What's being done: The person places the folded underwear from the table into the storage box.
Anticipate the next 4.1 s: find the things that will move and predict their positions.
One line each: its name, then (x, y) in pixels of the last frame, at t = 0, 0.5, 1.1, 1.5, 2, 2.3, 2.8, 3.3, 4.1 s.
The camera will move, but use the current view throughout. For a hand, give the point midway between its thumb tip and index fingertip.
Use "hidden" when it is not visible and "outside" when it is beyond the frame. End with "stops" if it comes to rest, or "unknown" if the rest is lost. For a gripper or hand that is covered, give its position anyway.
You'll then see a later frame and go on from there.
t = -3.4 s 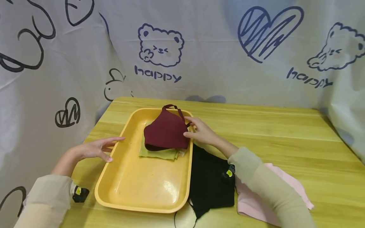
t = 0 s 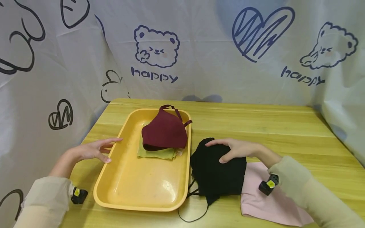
black bra: (218, 170) (217, 165) (201, 166) (194, 167) (182, 169) (176, 170) (169, 174) (163, 175) (161, 180)
right hand: (209, 151) (210, 143) (195, 142) (188, 143) (175, 146) (168, 148) (161, 153) (158, 157) (158, 171)

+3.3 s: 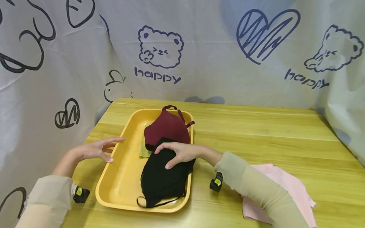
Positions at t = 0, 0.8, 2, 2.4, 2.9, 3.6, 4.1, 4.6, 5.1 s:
right hand: (161, 158) (160, 172) (182, 158) (199, 157) (213, 154) (230, 160) (241, 162) (252, 167) (257, 175)

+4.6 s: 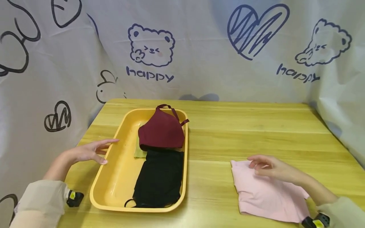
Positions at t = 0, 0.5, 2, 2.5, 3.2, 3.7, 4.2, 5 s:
pink bra: (269, 193) (269, 193) (268, 193) (262, 192) (244, 178) (226, 163) (209, 157) (186, 146)
right hand: (246, 163) (251, 171) (250, 168) (246, 164) (240, 152) (231, 140) (220, 134) (197, 123)

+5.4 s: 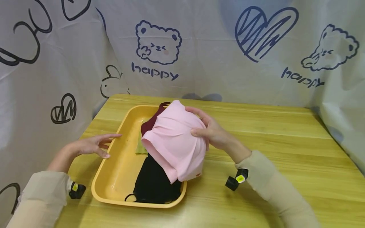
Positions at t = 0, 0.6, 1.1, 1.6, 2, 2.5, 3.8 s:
pink bra: (176, 141) (145, 140) (141, 156) (157, 166) (161, 171) (160, 174) (157, 173)
left hand: (119, 145) (117, 144) (117, 145) (118, 144) (118, 144) (118, 144) (122, 138)
right hand: (185, 119) (156, 118) (150, 132) (157, 146) (159, 152) (158, 157) (196, 146)

